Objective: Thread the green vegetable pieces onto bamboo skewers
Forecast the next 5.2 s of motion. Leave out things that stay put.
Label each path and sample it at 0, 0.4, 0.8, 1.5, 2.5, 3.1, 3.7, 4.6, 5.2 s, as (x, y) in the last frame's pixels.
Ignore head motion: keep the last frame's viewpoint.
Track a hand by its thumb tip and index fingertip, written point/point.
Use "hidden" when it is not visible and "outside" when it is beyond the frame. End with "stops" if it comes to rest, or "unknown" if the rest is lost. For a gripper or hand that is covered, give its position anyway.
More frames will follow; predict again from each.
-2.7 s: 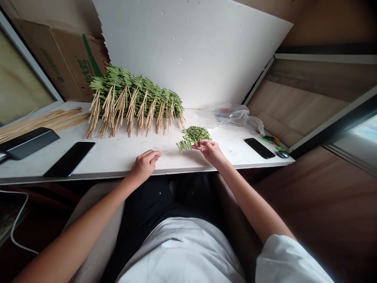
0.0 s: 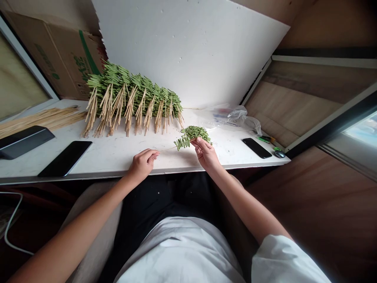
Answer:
bamboo skewer with green bean pieces: (178, 144) (177, 145) (178, 145) (177, 142) (173, 138) (175, 139) (175, 139) (176, 141) (177, 142)
right hand: (197, 139)/(196, 138) (196, 139)/(195, 139) (194, 140)/(193, 139) (194, 139)/(193, 138) (198, 127)/(195, 125) (204, 131)/(205, 129) (206, 135)/(207, 131) (211, 136)/(212, 131) (218, 135)/(216, 135)

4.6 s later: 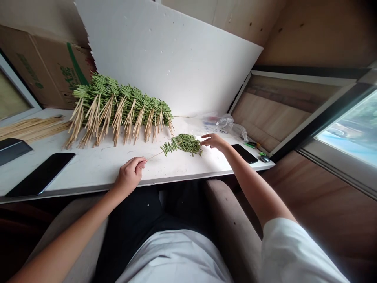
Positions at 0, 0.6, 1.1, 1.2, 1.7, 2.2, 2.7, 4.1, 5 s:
bamboo skewer with green bean pieces: (165, 149) (166, 151) (170, 149) (170, 152) (172, 153) (173, 155) stops
green bean piece: hidden (206, 141) (200, 146) (197, 149) (193, 149) (191, 151) (189, 152) (188, 152) (186, 154)
left hand: (143, 162)/(146, 163) (145, 162)/(146, 163) (150, 160)/(150, 160) (151, 161)/(150, 162) (151, 162)/(151, 164) (151, 162)/(152, 164) (151, 162)/(152, 165) (150, 162)/(152, 165) (148, 163)/(152, 166)
right hand: (200, 144)/(201, 138) (207, 142)/(205, 142) (202, 144)/(198, 145) (199, 147)/(195, 148) (197, 148)/(192, 148) (195, 151)/(192, 150) (194, 151)/(191, 150) (194, 151)/(192, 150) (189, 153)/(188, 153)

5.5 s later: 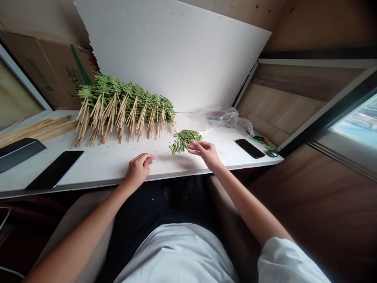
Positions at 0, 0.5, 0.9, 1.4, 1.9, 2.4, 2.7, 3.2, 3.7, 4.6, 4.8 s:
green bean piece: hidden hidden hidden (197, 129) (200, 135) (191, 142) (189, 143) (188, 145) (187, 147) (187, 141) hidden
right hand: (194, 141)/(191, 142) (201, 132)/(200, 133) (198, 136)/(197, 134) (196, 131)/(198, 132) (200, 137)/(200, 139) (194, 140)/(191, 142) (193, 141)/(190, 142) (192, 141)/(190, 142) (191, 143)/(189, 144) (195, 135)/(191, 138) (204, 132)/(202, 130)

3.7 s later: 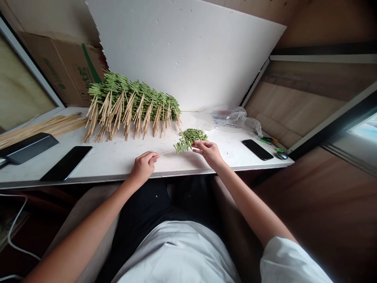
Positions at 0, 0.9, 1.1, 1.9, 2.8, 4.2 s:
green bean piece: hidden hidden hidden hidden (205, 136) (195, 143)
right hand: (196, 142)/(194, 143) (200, 134)/(196, 137) (210, 131)/(208, 130) (201, 135)/(207, 129) (205, 134)/(204, 135) (198, 141)/(195, 142)

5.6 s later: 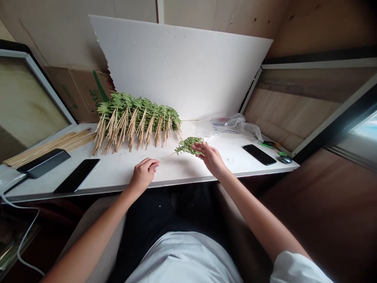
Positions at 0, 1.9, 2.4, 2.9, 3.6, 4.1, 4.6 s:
left hand: (156, 163)/(159, 165) (168, 117)/(168, 117) (166, 120)/(164, 120) (124, 135)/(124, 138) (96, 168)/(81, 164) (80, 171)/(77, 162) (79, 163)/(76, 163)
right hand: (202, 141)/(195, 144) (213, 157)/(209, 157) (213, 157)/(209, 157) (211, 157)/(208, 157) stops

